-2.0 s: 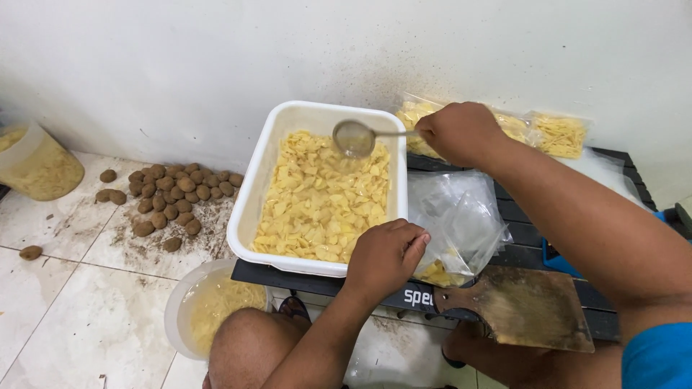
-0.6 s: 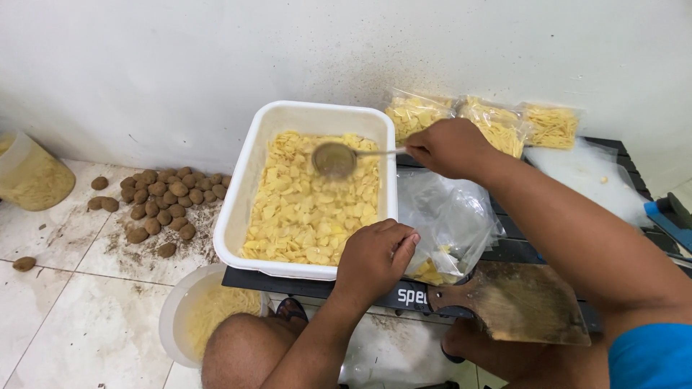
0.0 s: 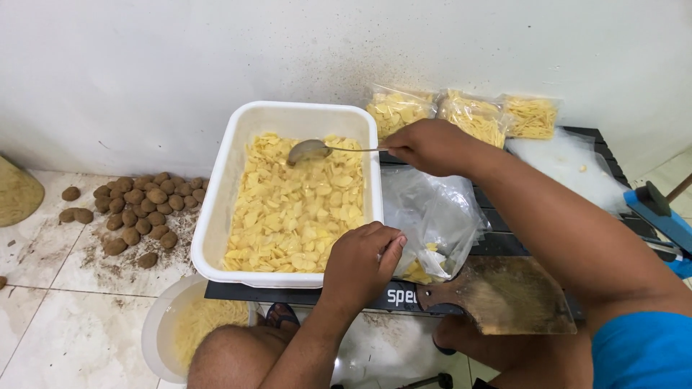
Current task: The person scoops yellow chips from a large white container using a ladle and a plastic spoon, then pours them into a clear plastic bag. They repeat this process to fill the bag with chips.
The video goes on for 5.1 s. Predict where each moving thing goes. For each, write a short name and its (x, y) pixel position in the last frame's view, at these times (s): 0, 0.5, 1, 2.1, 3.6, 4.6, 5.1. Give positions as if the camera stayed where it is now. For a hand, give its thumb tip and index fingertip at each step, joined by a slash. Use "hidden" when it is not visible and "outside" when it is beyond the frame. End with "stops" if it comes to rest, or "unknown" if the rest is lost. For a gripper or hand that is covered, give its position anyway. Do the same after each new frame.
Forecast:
metal ladle: (321, 150) (335, 146) (305, 163) (339, 132) (297, 154) (334, 163) (328, 148)
right hand: (390, 153)/(387, 156) (402, 150)/(400, 154) (386, 167)/(378, 169) (404, 142)/(398, 144) (369, 147)/(353, 149) (396, 154)/(402, 167) (399, 143)/(393, 146)

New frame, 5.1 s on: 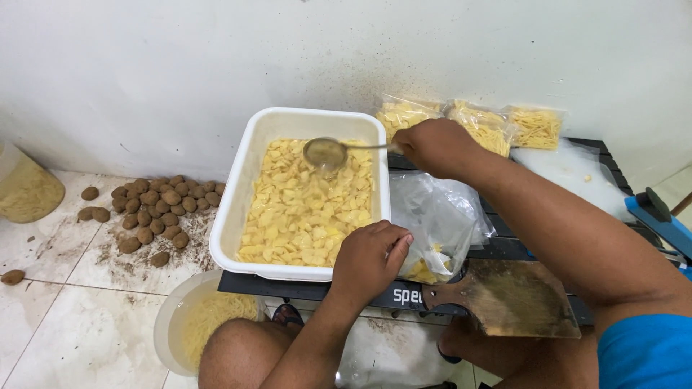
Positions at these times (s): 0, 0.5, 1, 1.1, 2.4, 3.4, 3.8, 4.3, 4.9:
white plastic spoon: (436, 263) (436, 263) (436, 263) (436, 263) (429, 256) (454, 214) (411, 139) (337, 144) (336, 161)
clear plastic bag with some chips: (438, 242) (436, 242) (437, 241) (438, 241) (421, 253) (436, 242) (438, 239) (447, 241) (445, 240)
right hand: (406, 149)/(401, 151) (398, 171)/(396, 177) (405, 154)/(406, 160) (410, 147)/(410, 151) (438, 232)/(436, 242) (476, 192)/(461, 196) (456, 120)/(451, 118) (361, 140)/(348, 141) (361, 148)/(348, 152)

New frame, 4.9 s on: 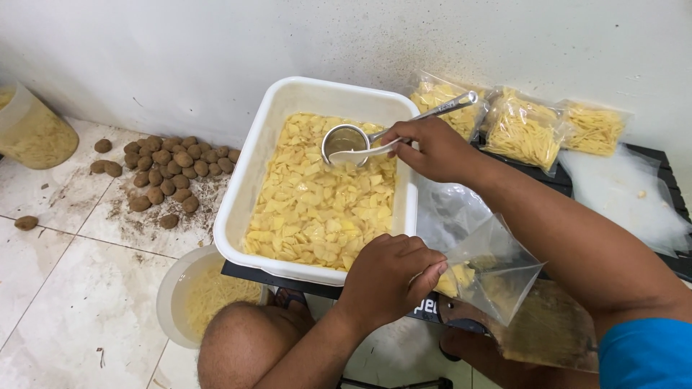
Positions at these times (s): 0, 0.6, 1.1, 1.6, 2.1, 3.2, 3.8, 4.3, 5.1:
white plastic spoon: (364, 153) (383, 168) (392, 170) (396, 158) (380, 171) (355, 179) (352, 176) (378, 190) (388, 187)
right hand: (395, 144)/(380, 146) (406, 162)/(406, 159) (409, 149)/(418, 153) (415, 137)/(423, 141) (403, 148)/(396, 153) (370, 162)/(363, 169) (380, 155)/(373, 161) (414, 175)/(404, 180) (426, 181)/(415, 181)

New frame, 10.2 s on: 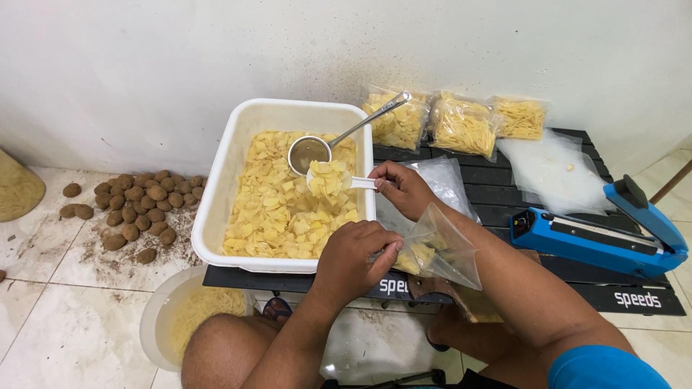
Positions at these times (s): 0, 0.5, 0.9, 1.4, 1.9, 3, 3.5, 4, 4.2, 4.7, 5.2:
white plastic spoon: (349, 182) (357, 170) (411, 170) (461, 214) (467, 223) (333, 189) (311, 191) (329, 183) (341, 155) stops
clear plastic bag with some chips: (436, 249) (435, 251) (430, 244) (420, 244) (420, 245) (427, 254) (429, 251) (430, 251) (433, 253) stops
left hand: (399, 244)/(402, 241) (396, 245)/(401, 241) (390, 241)/(394, 239) (385, 235)/(388, 235) (384, 230)/(385, 233) (394, 247)/(395, 246) (398, 245)/(397, 247) (399, 246)/(397, 246) (401, 248)/(398, 248) (403, 250)/(400, 252) (405, 250)/(400, 253)
right hand: (375, 180)/(370, 178) (387, 167)/(381, 164) (451, 166)/(441, 159) (505, 217)/(493, 208) (513, 225)/(501, 218) (353, 166)/(350, 164) (324, 171)/(323, 172) (346, 165)/(348, 164) (357, 147)/(357, 146) (363, 140)/(361, 138) (370, 133)/(368, 139)

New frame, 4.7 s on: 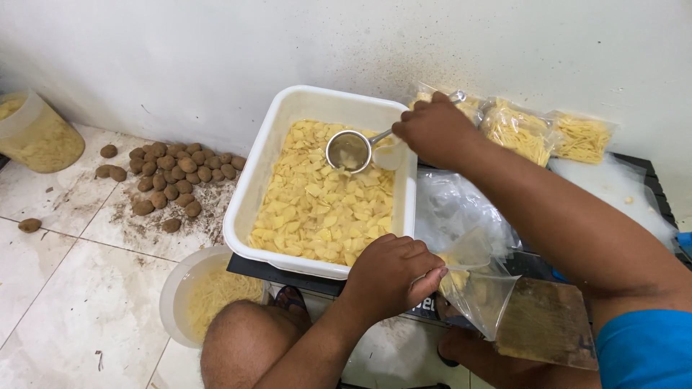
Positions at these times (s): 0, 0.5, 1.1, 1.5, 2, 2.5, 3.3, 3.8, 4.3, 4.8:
white plastic spoon: (389, 155) (385, 158) (355, 182) (350, 186) (343, 181) (336, 161) (338, 145) stops
clear plastic bag with some chips: (476, 283) (478, 283) (477, 281) (477, 280) (477, 280) (466, 279) (458, 284) stops
right hand: (407, 143)/(404, 141) (415, 137)/(412, 142) (366, 168)/(368, 174) (360, 173)/(364, 179) (361, 162)/(363, 169) (364, 148)/(364, 154) (370, 138)/(364, 142) stops

